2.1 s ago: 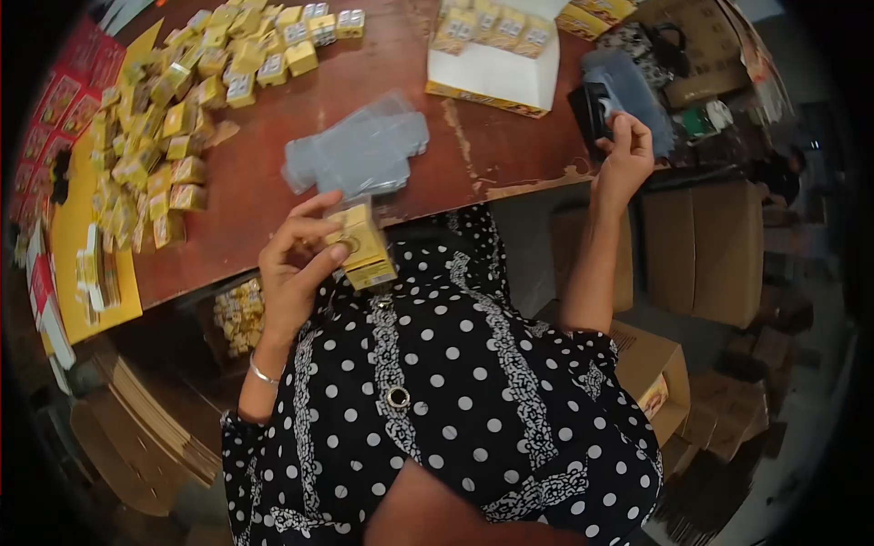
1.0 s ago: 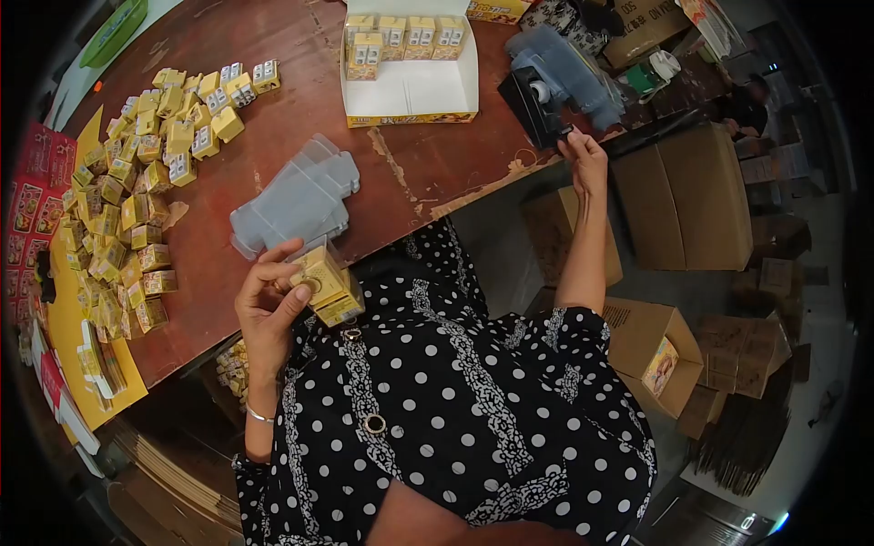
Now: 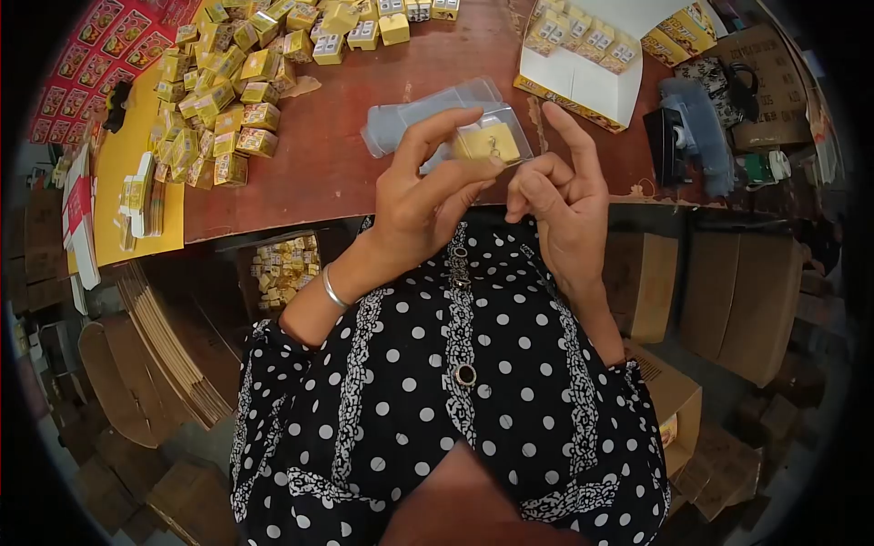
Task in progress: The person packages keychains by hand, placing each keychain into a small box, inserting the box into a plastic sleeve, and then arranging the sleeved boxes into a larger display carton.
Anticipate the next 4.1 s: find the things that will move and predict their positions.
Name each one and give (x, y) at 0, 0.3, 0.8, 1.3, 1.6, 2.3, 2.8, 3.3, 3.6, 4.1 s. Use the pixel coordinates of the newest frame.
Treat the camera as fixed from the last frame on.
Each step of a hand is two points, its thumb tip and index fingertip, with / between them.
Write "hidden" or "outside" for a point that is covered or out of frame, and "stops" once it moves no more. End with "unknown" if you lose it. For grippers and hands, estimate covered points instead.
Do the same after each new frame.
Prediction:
clear-sleeved yellow keychain package: (485, 145) (485, 149) (486, 173) (505, 202) (510, 195) (518, 196) (507, 165) (501, 155) (491, 155) (500, 160)
left hand: (486, 179)/(493, 162) (481, 182)/(493, 169) (487, 187)/(487, 163) (496, 218)/(501, 150) (494, 220)/(498, 167) (504, 222)/(507, 168) (496, 200)/(483, 143) (488, 186)/(480, 133) (485, 186)/(464, 136) (493, 190)/(480, 137)
right hand: (529, 171)/(546, 109) (513, 168)/(528, 111) (502, 169)/(515, 128) (521, 217)/(525, 137) (704, 155)/(697, 160) (692, 184)/(687, 186) (707, 180)/(706, 177) (532, 179)/(555, 116) (519, 173)/(544, 118) (541, 172)/(531, 110)

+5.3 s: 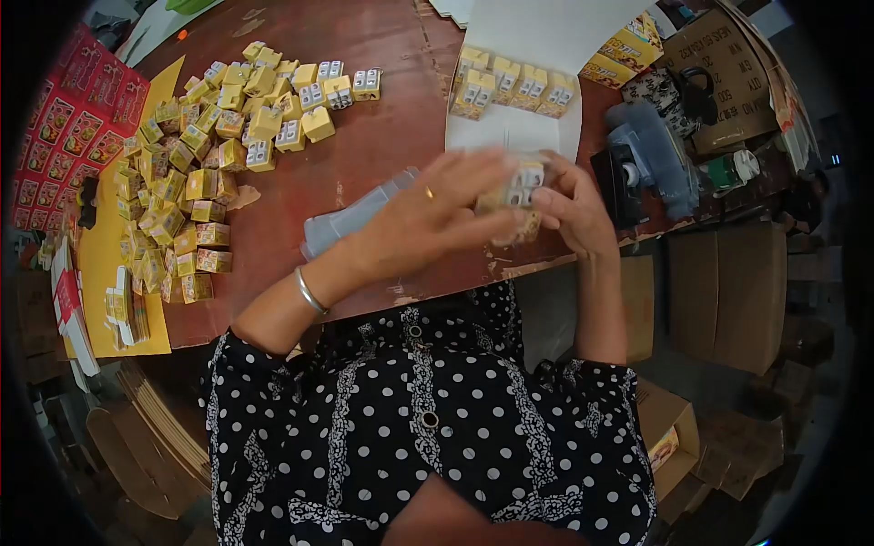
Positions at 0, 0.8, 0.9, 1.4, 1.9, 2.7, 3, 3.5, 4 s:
clear-sleeved yellow keychain package: (516, 199) (504, 106) stops
clear plastic sleeve: hidden (375, 227) (375, 227) (378, 227) (362, 261) (308, 301) (291, 312) (272, 315) (276, 291)
small yellow printed box: (232, 154) (232, 154) (232, 154) (232, 154) (232, 154) (232, 154) (232, 154) (238, 166) (313, 170)
left hand: (475, 233)/(516, 226) (411, 153)/(391, 103) (371, 204)/(352, 154) (351, 227)/(346, 214) (358, 291)/(326, 240) (253, 296)/(291, 272) (243, 314)/(265, 287) (225, 326)/(245, 296) (228, 308)/(255, 283)
right hand: (537, 190)/(510, 175) (548, 128)/(563, 108) (553, 150)/(562, 131) (423, 211)/(415, 186) (375, 299)/(354, 245) (320, 132)/(315, 106) (235, 193)/(229, 177) (214, 191)/(210, 166) (290, 174)/(274, 163)

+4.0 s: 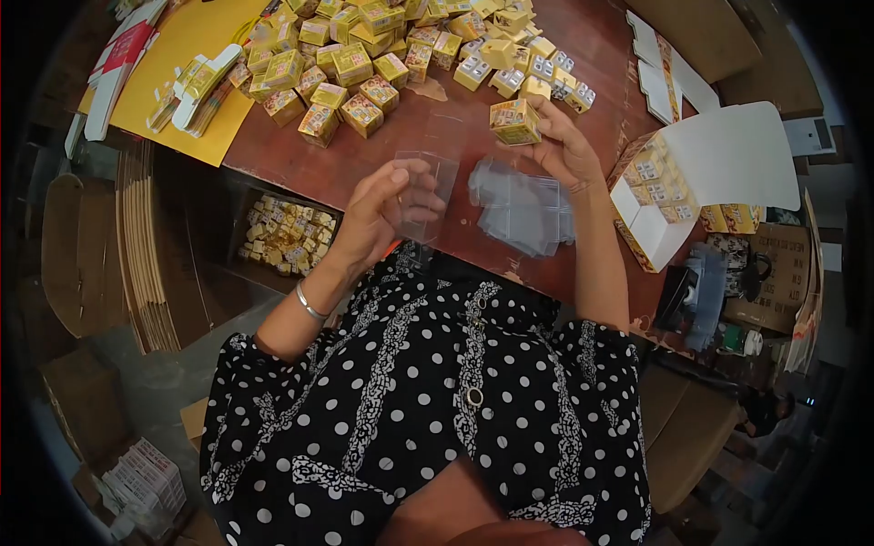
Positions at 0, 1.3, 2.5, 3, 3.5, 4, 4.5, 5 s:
clear plastic sleeve: (426, 191) (489, 208) (499, 283) (501, 283) (505, 280) (503, 272) (483, 253) (460, 218)
small yellow printed box: (515, 123) (518, 170) (505, 266) (507, 264) (509, 263) (504, 260) (471, 258) (453, 228)
left hand: (397, 170)/(428, 170) (498, 208)/(489, 151) (502, 279)/(501, 237) (502, 278)/(507, 231) (507, 275)/(516, 237) (503, 264)/(507, 243) (478, 262)/(491, 206) (452, 228)/(459, 187)
right hand: (540, 119)/(512, 94) (535, 197)/(545, 167) (514, 262)/(519, 250) (524, 252)/(525, 253) (531, 253)/(532, 254) (521, 270)/(526, 242) (555, 111)/(559, 97) (533, 102)/(547, 84)

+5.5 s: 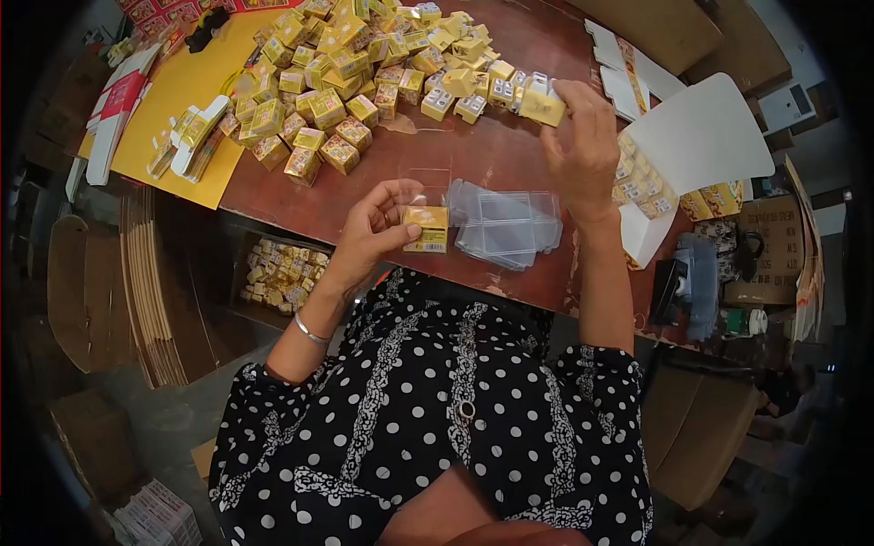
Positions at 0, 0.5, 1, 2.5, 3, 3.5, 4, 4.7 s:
clear plastic sleeve: (426, 207) (444, 212) (465, 229) (473, 269) (477, 312) (474, 319) (472, 321) (499, 300)
small yellow printed box: (425, 228) (443, 223) (463, 237) (474, 289) (471, 332) (470, 337) (467, 340) (493, 318)
yellow block keychain with metal ring: (542, 102) (523, 151) (477, 193) (473, 253) (477, 307) (474, 316) (471, 317) (493, 288)
left hand: (418, 228)/(419, 191) (441, 232)/(434, 185) (457, 248)/(450, 190) (469, 286)/(468, 224) (471, 301)/(478, 283) (475, 310)/(477, 297) (471, 303)/(478, 295) (486, 302)/(500, 282)
right hand: (554, 115)/(560, 82) (534, 179)/(548, 133) (498, 207)/(503, 167) (489, 270)/(496, 222) (489, 313)/(496, 285) (491, 311)/(498, 297) (491, 302)/(494, 303) (663, 300)/(666, 291)

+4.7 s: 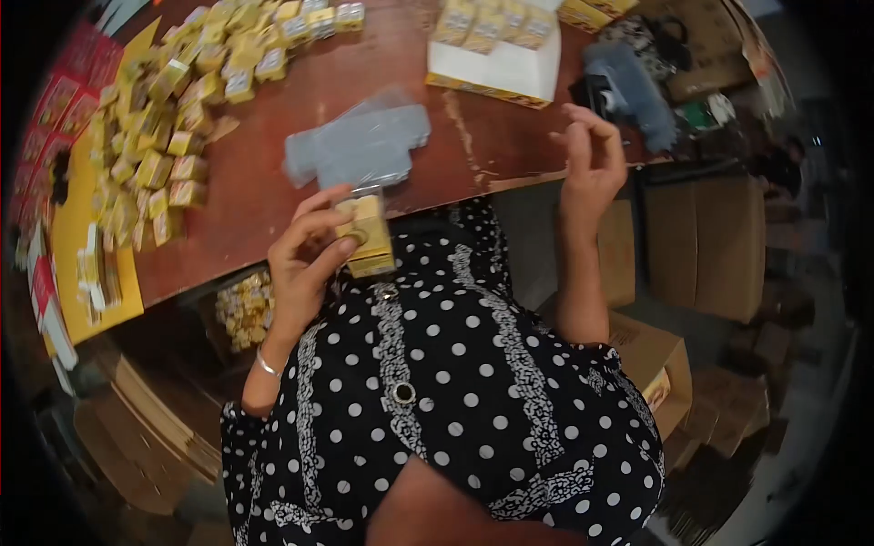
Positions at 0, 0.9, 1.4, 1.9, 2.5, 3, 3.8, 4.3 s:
clear plastic sleeve: (363, 233) (390, 220) (399, 216) (399, 180) (379, 167) (395, 184) (426, 209) (441, 206)
small yellow printed box: (369, 257) (394, 243) (402, 241) (402, 203) (401, 207) (401, 212) (440, 198) (445, 200)
yellow block keychain with metal ring: (359, 222) (388, 211) (397, 205) (398, 174) (381, 166) (394, 172) (407, 220) (435, 227)
left hand: (353, 244)/(350, 216) (376, 228)/(374, 201) (380, 219)/(377, 191) (393, 196)/(397, 169) (382, 199)/(391, 184) (394, 202)/(391, 180) (432, 233)/(427, 161) (428, 235)/(422, 183)
right hand: (576, 123)/(575, 111) (636, 139)/(630, 142) (628, 146)/(624, 146) (531, 156)/(536, 114) (415, 176)/(424, 121) (415, 173)/(426, 139) (448, 229)/(436, 159) (626, 129)/(623, 135)

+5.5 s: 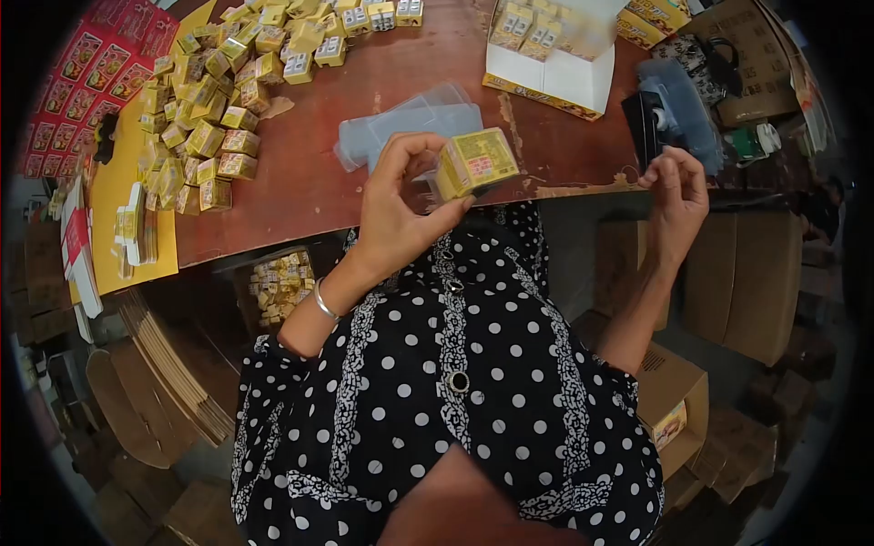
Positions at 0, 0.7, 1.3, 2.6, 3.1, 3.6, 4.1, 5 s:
clear plastic sleeve: (472, 165) (456, 157) (457, 167) (567, 44) stops
small yellow printed box: (481, 158) (467, 152) (465, 161) (563, 55) stops
yellow block keychain with metal ring: (448, 180) (427, 169) (433, 184) (571, 37) stops
clear plastic sleeve: hidden hidden hidden (428, 140) (425, 116) (401, 132) (385, 163) (309, 218)
left hand: (464, 196)/(443, 143) (446, 190)/(425, 141) (454, 199)/(430, 150) (516, 50)/(504, 10) (403, 132)/(393, 104) (369, 127)/(367, 115) (370, 191)/(342, 137) (255, 213)/(302, 188)
right hand: (666, 159)/(664, 149) (489, 174)/(506, 111) (468, 190)/(465, 132) (578, 56)/(586, 46) (564, 85)/(564, 69) (441, 134)/(421, 114) (386, 169)/(363, 140) (253, 109)/(234, 90)

